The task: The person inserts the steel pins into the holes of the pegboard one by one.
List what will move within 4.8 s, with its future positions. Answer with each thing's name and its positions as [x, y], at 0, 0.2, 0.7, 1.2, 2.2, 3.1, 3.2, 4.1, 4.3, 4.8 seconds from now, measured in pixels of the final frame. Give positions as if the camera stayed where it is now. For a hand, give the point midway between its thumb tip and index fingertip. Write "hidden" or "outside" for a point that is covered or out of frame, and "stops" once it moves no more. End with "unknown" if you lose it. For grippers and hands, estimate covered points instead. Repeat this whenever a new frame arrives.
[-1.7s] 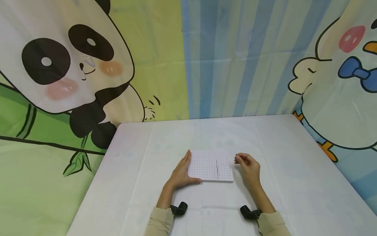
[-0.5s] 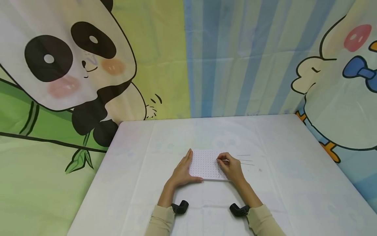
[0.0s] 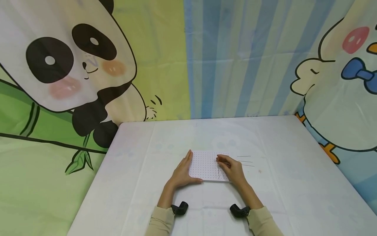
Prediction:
thin steel pin: [248, 166] [248, 166] [248, 166] [248, 166] [243, 164] [220, 158] stops
right hand: [217, 160] [222, 159] [244, 159] [243, 164] [241, 163] [220, 154] [219, 154] [216, 157] [216, 158] [220, 155]

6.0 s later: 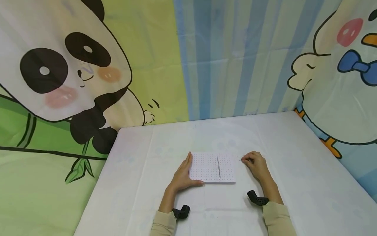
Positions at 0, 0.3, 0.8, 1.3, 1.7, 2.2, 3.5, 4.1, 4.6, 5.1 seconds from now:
thin steel pin: [243, 159] [242, 154] [227, 154] [219, 157] [218, 158] [218, 159] [218, 158] [218, 158] [218, 158] hidden
thin steel pin: [242, 155] [242, 155] [242, 155] [242, 155] [242, 155] [242, 155] [242, 155] [241, 153] [231, 148] [222, 152]
right hand: [242, 161] [240, 154] [226, 151] [218, 155] [217, 156] [217, 157] [240, 153] [239, 152] [228, 146] [220, 151]

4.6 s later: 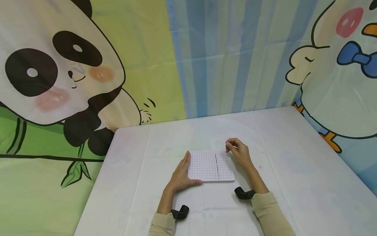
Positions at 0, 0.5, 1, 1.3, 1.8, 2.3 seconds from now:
thin steel pin: [227, 148] [218, 153] [217, 154] stops
right hand: [226, 144] [217, 149] [215, 151] stops

